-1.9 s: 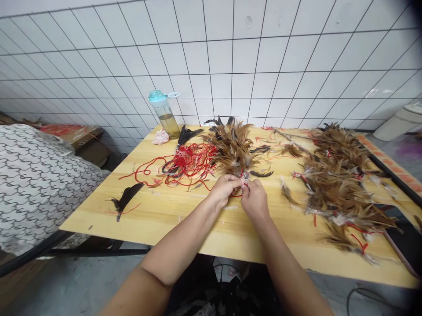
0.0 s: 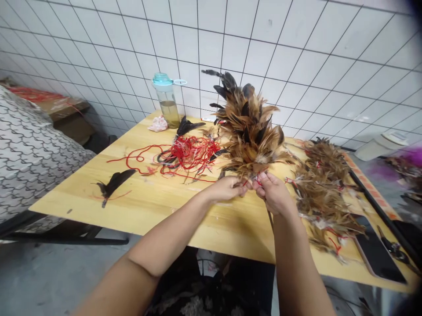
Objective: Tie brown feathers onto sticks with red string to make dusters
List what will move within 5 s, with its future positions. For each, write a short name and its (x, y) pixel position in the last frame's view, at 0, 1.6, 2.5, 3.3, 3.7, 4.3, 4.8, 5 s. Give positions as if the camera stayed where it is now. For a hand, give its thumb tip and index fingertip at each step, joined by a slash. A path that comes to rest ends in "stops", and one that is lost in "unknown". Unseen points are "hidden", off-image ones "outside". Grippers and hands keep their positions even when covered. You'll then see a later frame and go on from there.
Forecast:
brown feather duster on a stick: (251, 140) (304, 102) (268, 141) (251, 134) (244, 136) (262, 145) (268, 130) (256, 131)
length of red binding string: (245, 184) (239, 157) (238, 155) (238, 182) (246, 180) (259, 178) (252, 169) (243, 175)
left hand: (250, 191)/(252, 188) (225, 157)/(223, 159) (230, 161)/(232, 156) (251, 174)/(247, 173) unknown
right hand: (257, 171)/(258, 179) (299, 164)/(298, 173) (265, 163)/(262, 166) (258, 165)/(255, 175) (257, 165)/(252, 177) (260, 161)/(259, 171) (267, 161)/(268, 168) (261, 160)/(262, 168)

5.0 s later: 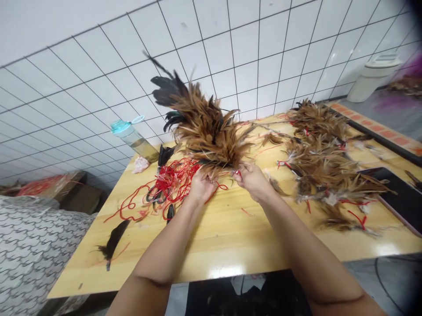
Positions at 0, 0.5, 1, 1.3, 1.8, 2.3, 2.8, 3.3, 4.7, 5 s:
brown feather duster on a stick: (211, 136) (212, 147) (235, 134) (207, 139) (202, 147) (196, 150) (201, 144) (201, 146) (200, 135) (197, 138)
length of red binding string: (223, 183) (220, 171) (216, 160) (229, 178) (225, 195) (221, 195) (217, 194) (218, 194) (220, 188) (221, 188)
left hand: (211, 169)/(203, 177) (234, 175)/(233, 174) (207, 167)/(208, 166) (235, 178)/(239, 173) (230, 175)/(232, 169) (217, 167)/(222, 169) (216, 170)/(219, 174) (221, 171)/(225, 173) (221, 174)/(219, 164) (222, 173)/(218, 164)
right hand: (230, 162)/(235, 169) (242, 165)/(239, 163) (251, 157)/(246, 157) (235, 167)/(232, 169) (235, 169)/(237, 170) (222, 180)/(222, 170) (216, 179)/(218, 186) (215, 176)/(224, 181) (222, 171)/(231, 173) (219, 173)/(227, 174)

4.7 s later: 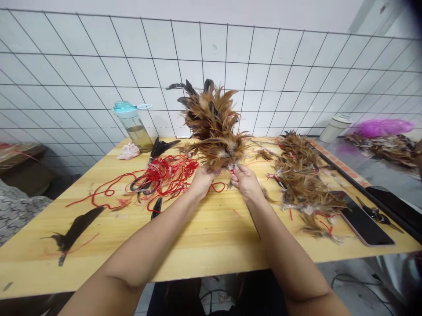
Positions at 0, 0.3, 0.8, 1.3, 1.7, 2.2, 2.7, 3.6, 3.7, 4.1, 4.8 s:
brown feather duster on a stick: (214, 132) (211, 133) (217, 138) (215, 144) (210, 144) (212, 146) (213, 143) (210, 148) (208, 147) (212, 145) (212, 146)
left hand: (223, 171)/(221, 163) (224, 171)/(221, 163) (227, 179)/(224, 174) (231, 173)/(231, 166) (230, 168)/(227, 162) (227, 170)/(225, 166) (229, 169)/(226, 166) (225, 171)/(222, 167) (225, 171)/(223, 167) (223, 171)/(223, 174) (227, 177)/(229, 173)
right hand: (231, 166)/(235, 171) (228, 167)/(231, 171) (235, 164)/(237, 171) (235, 168)/(230, 173) (232, 172)/(228, 170) (224, 173)/(224, 177) (228, 170)/(231, 178) (225, 172)/(225, 181) (226, 172)/(225, 181) (222, 173)/(223, 187) (227, 172)/(227, 185)

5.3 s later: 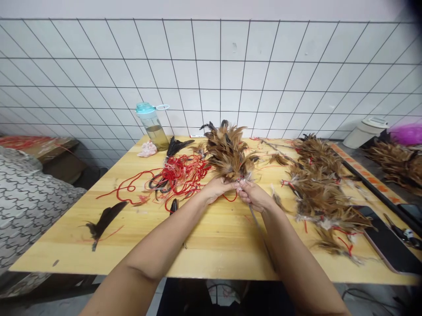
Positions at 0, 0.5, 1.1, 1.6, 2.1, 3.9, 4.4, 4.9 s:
brown feather duster on a stick: (230, 156) (232, 157) (230, 158) (239, 157) hidden (206, 165) (208, 159) (200, 159)
length of red binding string: (231, 195) (229, 190) (229, 191) (235, 182) (232, 182) hidden hidden hidden
left hand: (242, 186)/(242, 178) (232, 182)/(238, 177) (237, 185)/(234, 182) (229, 185)/(229, 188) (230, 177)/(230, 182) unknown

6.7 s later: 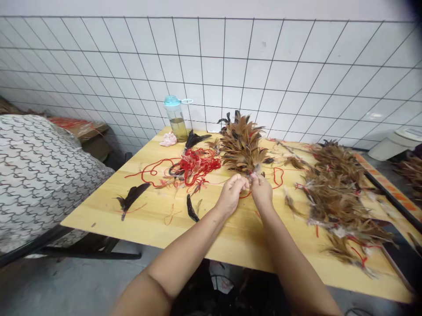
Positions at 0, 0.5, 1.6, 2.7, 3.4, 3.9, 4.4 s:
brown feather duster on a stick: (244, 147) (244, 145) (227, 152) (244, 162) (257, 157) (262, 157) (262, 160)
left hand: (246, 179)/(244, 188) (243, 178)/(239, 179) (239, 179)/(236, 183) (249, 189)/(242, 192) (248, 184)/(250, 187) (240, 181)/(238, 188) (233, 182)/(231, 188)
right hand: (254, 174)/(249, 179) (253, 173)/(248, 180) (237, 188)/(237, 179) (247, 188)/(244, 195) (254, 185)/(257, 188) (259, 182)/(260, 187) (259, 182)/(263, 189)

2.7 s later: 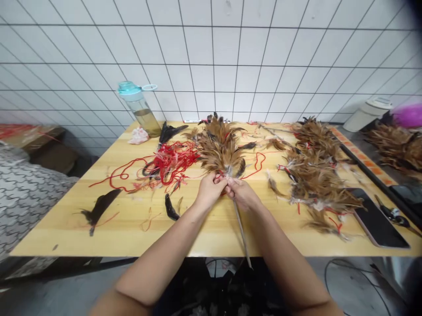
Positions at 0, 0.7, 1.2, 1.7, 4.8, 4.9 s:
brown feather duster on a stick: (221, 151) (235, 143) (241, 143) (242, 146) (227, 149) (227, 149)
left hand: (230, 179)/(223, 183) (226, 174)/(230, 176) (217, 173)/(216, 180) (209, 174)/(208, 181) unknown
right hand: (226, 178)/(225, 185) (234, 174)/(238, 176) (239, 170)/(241, 174) (241, 170)/(246, 176) (231, 171)/(232, 182) (234, 170)/(232, 182)

